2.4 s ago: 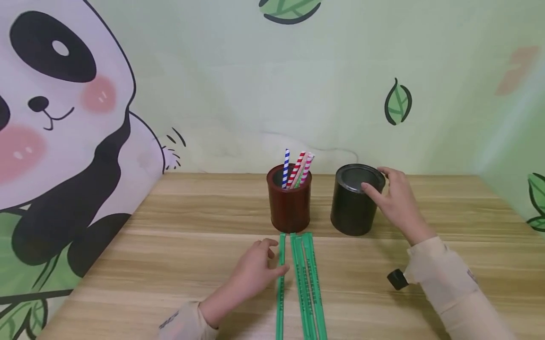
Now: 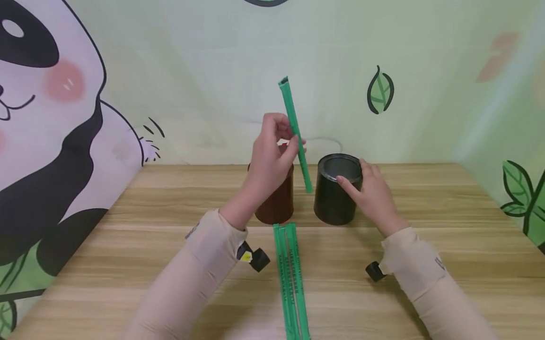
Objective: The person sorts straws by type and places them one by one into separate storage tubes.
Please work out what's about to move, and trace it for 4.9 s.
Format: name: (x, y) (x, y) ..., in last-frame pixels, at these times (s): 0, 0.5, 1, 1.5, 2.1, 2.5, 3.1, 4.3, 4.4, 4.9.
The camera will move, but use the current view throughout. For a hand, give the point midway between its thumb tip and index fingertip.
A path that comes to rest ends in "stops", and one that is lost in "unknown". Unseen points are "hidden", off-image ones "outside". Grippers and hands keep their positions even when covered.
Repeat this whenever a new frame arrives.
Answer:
green paper-wrapped straw: (296, 135) (318, 138) (325, 162) (329, 166) (333, 169) stops
left hand: (291, 134) (311, 133) (319, 159) (322, 159) (304, 192) (289, 223) (279, 245) (276, 250) stops

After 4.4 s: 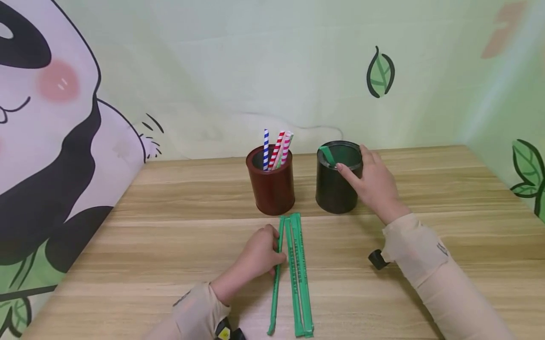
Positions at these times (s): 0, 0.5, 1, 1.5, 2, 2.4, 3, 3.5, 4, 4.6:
green paper-wrapped straw: (277, 276) (275, 274) (275, 256) (285, 211) (295, 141) (302, 122) (319, 139) (325, 152) (328, 155) (330, 156)
left hand: (278, 240) (275, 239) (275, 224) (284, 188) (288, 133) (291, 115) (310, 134) (320, 146) (314, 143) (301, 144)

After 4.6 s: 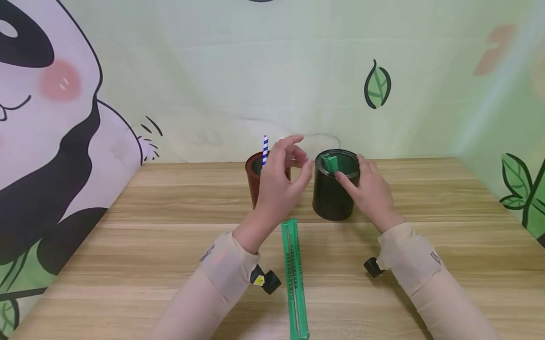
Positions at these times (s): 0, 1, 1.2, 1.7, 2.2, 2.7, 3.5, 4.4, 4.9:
green paper-wrapped straw: (290, 281) (290, 281) (290, 281) (290, 281) (290, 282) (285, 283) (271, 278) (289, 226) (300, 171)
left hand: (301, 152) (282, 210) (280, 220) (280, 239) (283, 240) (283, 242) (277, 238) (285, 196) (296, 159)

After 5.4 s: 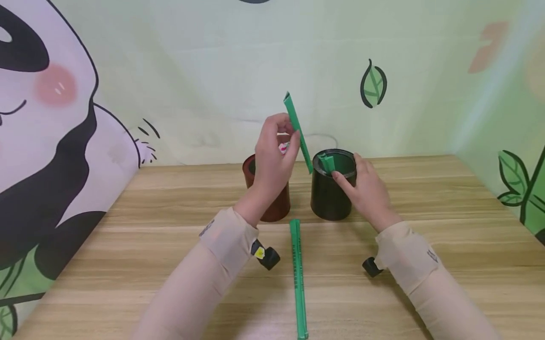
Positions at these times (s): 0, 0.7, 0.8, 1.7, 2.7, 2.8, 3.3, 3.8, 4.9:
green paper-wrapped straw: (299, 133) (315, 139) (317, 145) (319, 162) stops
green paper-wrapped straw: (297, 280) (297, 280) (297, 280) (297, 280) (297, 280) (297, 280) (297, 280) (298, 280) (286, 280)
left hand: (291, 131) (305, 133) (307, 138) (307, 160) (282, 201) (281, 205) (284, 230) (288, 241) (283, 241)

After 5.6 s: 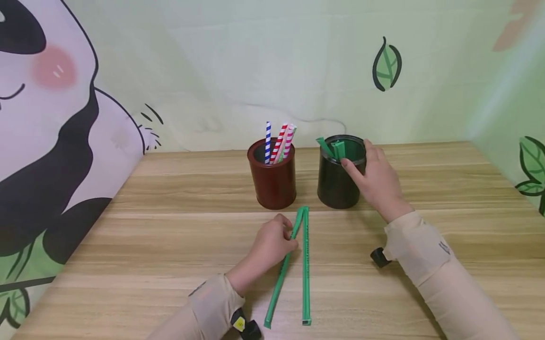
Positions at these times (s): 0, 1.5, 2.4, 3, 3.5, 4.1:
green paper-wrapped straw: (284, 268) (278, 158) (302, 126) (319, 137) (328, 145) (330, 148)
left hand: (288, 230) (272, 147) (288, 123) (309, 135) (323, 145) (313, 145)

